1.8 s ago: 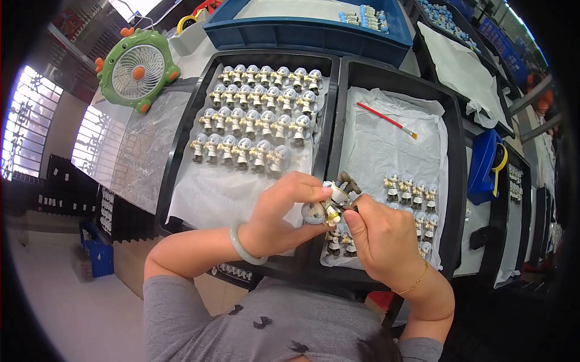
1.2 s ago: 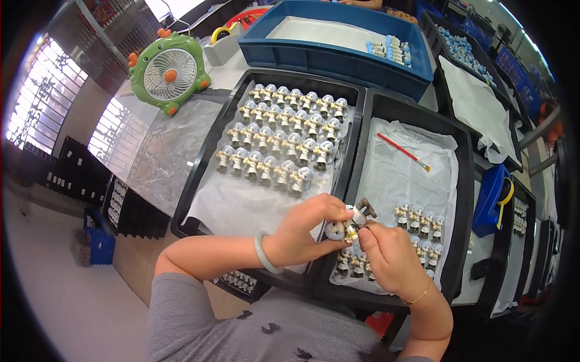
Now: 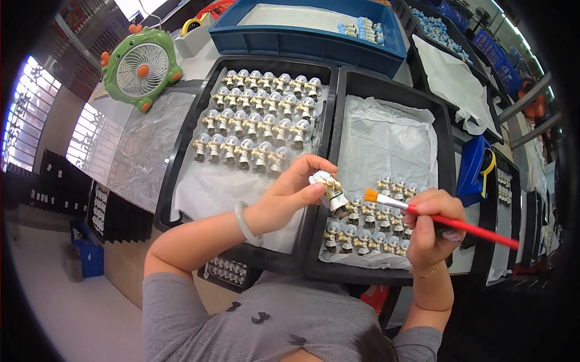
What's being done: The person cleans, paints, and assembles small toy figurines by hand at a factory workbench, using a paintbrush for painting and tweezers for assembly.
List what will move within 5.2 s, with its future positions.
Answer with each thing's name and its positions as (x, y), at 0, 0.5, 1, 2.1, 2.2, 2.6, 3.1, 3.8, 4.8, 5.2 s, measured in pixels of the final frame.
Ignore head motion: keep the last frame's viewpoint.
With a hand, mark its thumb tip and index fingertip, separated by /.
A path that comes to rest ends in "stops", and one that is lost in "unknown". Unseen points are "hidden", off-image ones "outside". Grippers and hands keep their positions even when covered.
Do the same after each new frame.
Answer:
red-handled paintbrush: (441, 220) (431, 156) (513, 220) hidden hidden (494, 227) (428, 177) (401, 213) (419, 211) (419, 210)
slim black hand tool: (449, 234) (427, 165) (490, 224) (474, 345) (468, 349) (464, 243) (417, 198) (406, 226) (422, 216) (422, 217)
white and gold figurine: (332, 193) (311, 159) (297, 150) (298, 162) stops
white and gold figurine: (384, 186) (384, 186) (384, 186) hidden hidden (382, 163) (323, 181) (324, 207) (194, 181) (192, 177)
left hand: (323, 188)/(333, 172) (294, 144)/(313, 138) (298, 167)/(308, 136) (387, 183)/(395, 171) (386, 187)/(388, 172) (388, 160)/(389, 148) (319, 214)/(343, 156) (324, 229)/(326, 190) (187, 196)/(198, 169) (182, 185)/(196, 162)
right hand: (414, 216)/(418, 209) (410, 158)/(408, 159) (509, 216)/(506, 212) outside unknown

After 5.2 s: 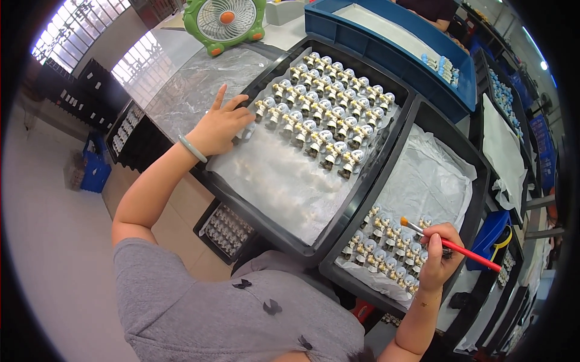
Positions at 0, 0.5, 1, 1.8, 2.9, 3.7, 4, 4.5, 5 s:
red-handled paintbrush: (450, 245) (474, 232) (486, 217) (464, 230) (427, 267) (459, 244) (473, 242) (501, 234) (489, 235)
slim black hand tool: (446, 254) (456, 243) (462, 230) (447, 241) (423, 278) (455, 254) (471, 253) (478, 240) (472, 241)
white and gold figurine: (411, 227) (411, 227) (418, 229) (376, 195) (364, 222) (255, 142) stops
white and gold figurine: (424, 227) (424, 227) (424, 227) (424, 227) (424, 227) (424, 227) (424, 227) (424, 227) (428, 213)
left hand: (229, 136)/(253, 120) (242, 142)/(274, 115) (422, 225)/(427, 215) (366, 224)/(401, 174) (352, 237)/(373, 203) (249, 153)/(270, 130) (241, 149)/(266, 128) (419, 232)/(433, 227) (433, 216)/(436, 207)
right hand: (433, 236)/(427, 235) (466, 224)/(459, 221) (480, 205)/(473, 200) (454, 221)/(443, 220) (409, 255)/(406, 249) (444, 236)/(437, 234) (464, 235)/(455, 231) (497, 221)/(493, 215) (484, 221)/(478, 215)

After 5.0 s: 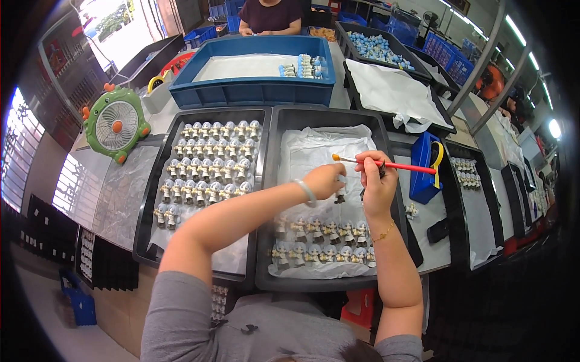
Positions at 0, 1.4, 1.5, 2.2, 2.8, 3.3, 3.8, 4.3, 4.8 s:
red-handled paintbrush: (384, 164) (339, 179) (338, 177) (342, 179) (339, 177) (337, 176) (336, 181) (329, 213) (344, 192)
slim black hand tool: (371, 182) (336, 206) (335, 204) (340, 204) (337, 207) (338, 205) (333, 207) (322, 219) (344, 202)
white and gold figurine: (340, 188) (264, 214) (263, 213) (269, 212) (269, 209) (264, 206) (259, 217) (263, 224) (253, 210)
left hand: (343, 187)/(343, 179) (259, 204)/(269, 202) (259, 204)/(268, 202) (265, 200)/(274, 201) (266, 199)/(272, 197) (260, 207)/(273, 190) (260, 239)/(260, 198) (260, 242)/(262, 207) (253, 233)/(258, 196)
right hand: (367, 159)/(359, 159) (327, 182)/(321, 189) (328, 181)/(322, 188) (334, 182)/(330, 188) (328, 181)/(324, 187) (327, 178)/(323, 186) (324, 184)/(318, 190) (319, 214)/(309, 214) (326, 199)/(320, 204)

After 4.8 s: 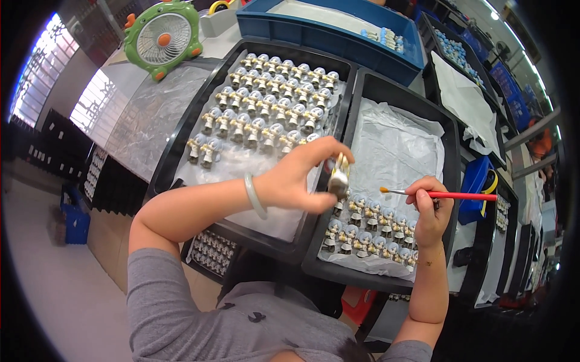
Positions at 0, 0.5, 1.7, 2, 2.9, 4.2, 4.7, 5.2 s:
red-handled paintbrush: (439, 195) (444, 193) (486, 185) (476, 189) (415, 207) (449, 190) (447, 187) (452, 190)
slim black hand tool: (435, 205) (441, 204) (462, 198) (456, 203) (421, 219) (436, 202) (441, 195) (444, 197)
white and gold figurine: (340, 176) (223, 153) (228, 155) stops
white and gold figurine: hidden hidden (424, 198) (365, 164) (328, 204) (243, 163) (246, 159) (246, 159)
white and gold figurine: (339, 205) (339, 205) (339, 205) (339, 205) (339, 205) (339, 205) (344, 193) (352, 173)
left hand: (332, 204)/(349, 161) (223, 170)/(239, 133) (423, 197)/(425, 186) (361, 171)/(378, 140) (325, 230)/(340, 183) (239, 175)/(260, 147) (343, 199)/(344, 191) (348, 171)/(369, 156)
right hand: (419, 194)/(409, 196) (428, 188)/(419, 190) (477, 169)/(471, 163) (467, 177)/(457, 171) (402, 205)/(391, 200) (431, 182)/(420, 180) (429, 178)/(418, 176) (435, 181)/(424, 180)

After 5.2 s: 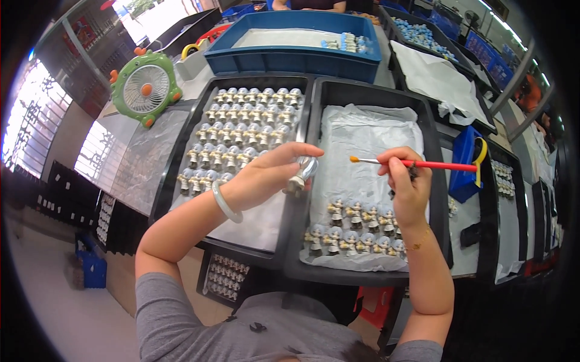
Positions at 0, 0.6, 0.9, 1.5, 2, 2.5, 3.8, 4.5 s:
red-handled paintbrush: (414, 164) (401, 163) (411, 157) (395, 179) (367, 167) (358, 167) (340, 194) (408, 135)
slim black hand tool: (408, 174) (385, 191) (399, 184) (392, 191) (374, 181) (366, 181) (350, 203) (411, 153)
white and gold figurine: (302, 174) (287, 187) (292, 200) (279, 166) (240, 193) (237, 187) (231, 186) hidden
left hand: (298, 174)/(320, 155) (287, 215)/(295, 160) (299, 221)/(295, 178) (284, 190)/(281, 152) (238, 206)/(250, 177) (231, 203)/(242, 173) (244, 196)/(243, 177) (324, 191)/(326, 183)
right hand: (392, 160)/(380, 163) (386, 160)/(375, 160) (401, 156)/(389, 158) (370, 183)/(363, 186) (355, 173)/(356, 190) (355, 174)/(365, 186) (335, 205)/(348, 209) (390, 144)/(393, 159)

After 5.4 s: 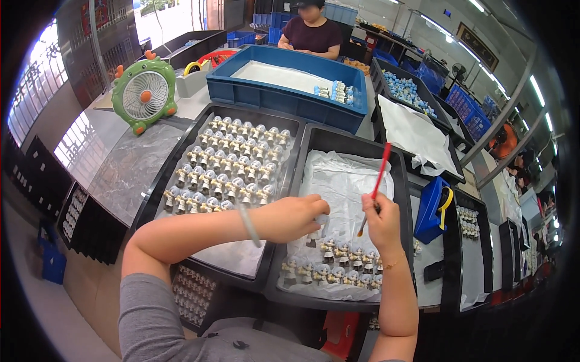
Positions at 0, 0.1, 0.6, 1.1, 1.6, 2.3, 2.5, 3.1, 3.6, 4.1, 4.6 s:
red-handled paintbrush: (375, 191) (375, 191) (335, 215) (449, 112) (346, 215) (368, 206) (374, 206) (348, 244) (386, 224) (386, 216) (395, 211)
slim black hand tool: (377, 208) (377, 209) (341, 226) (440, 155) (349, 242) (361, 232) (368, 227) (358, 253) (382, 235) (381, 225) (389, 219)
white and gold figurine: (316, 230) (307, 232) (295, 235) (296, 240) (295, 238) (292, 213) (295, 214) (290, 239) (281, 203) (240, 225) hidden
left hand: (314, 230)/(323, 216) (310, 231)/(318, 215) (298, 234)/(311, 230) (304, 238)/(317, 233) (300, 236)/(313, 232) (286, 239)/(307, 202) (289, 241)/(310, 195) (287, 260)/(298, 224) (279, 224)/(285, 193) (231, 237)/(250, 213) (268, 225)/(289, 203)
right hand: (360, 201)/(362, 212) (360, 200)/(362, 212) (327, 222)/(337, 231) (443, 113)/(439, 126) (343, 214)/(342, 227) (359, 207)/(354, 218) (363, 206)/(356, 216) (333, 241)/(328, 236) (363, 224)/(359, 225) (367, 214)/(362, 216) (375, 208)/(369, 209)

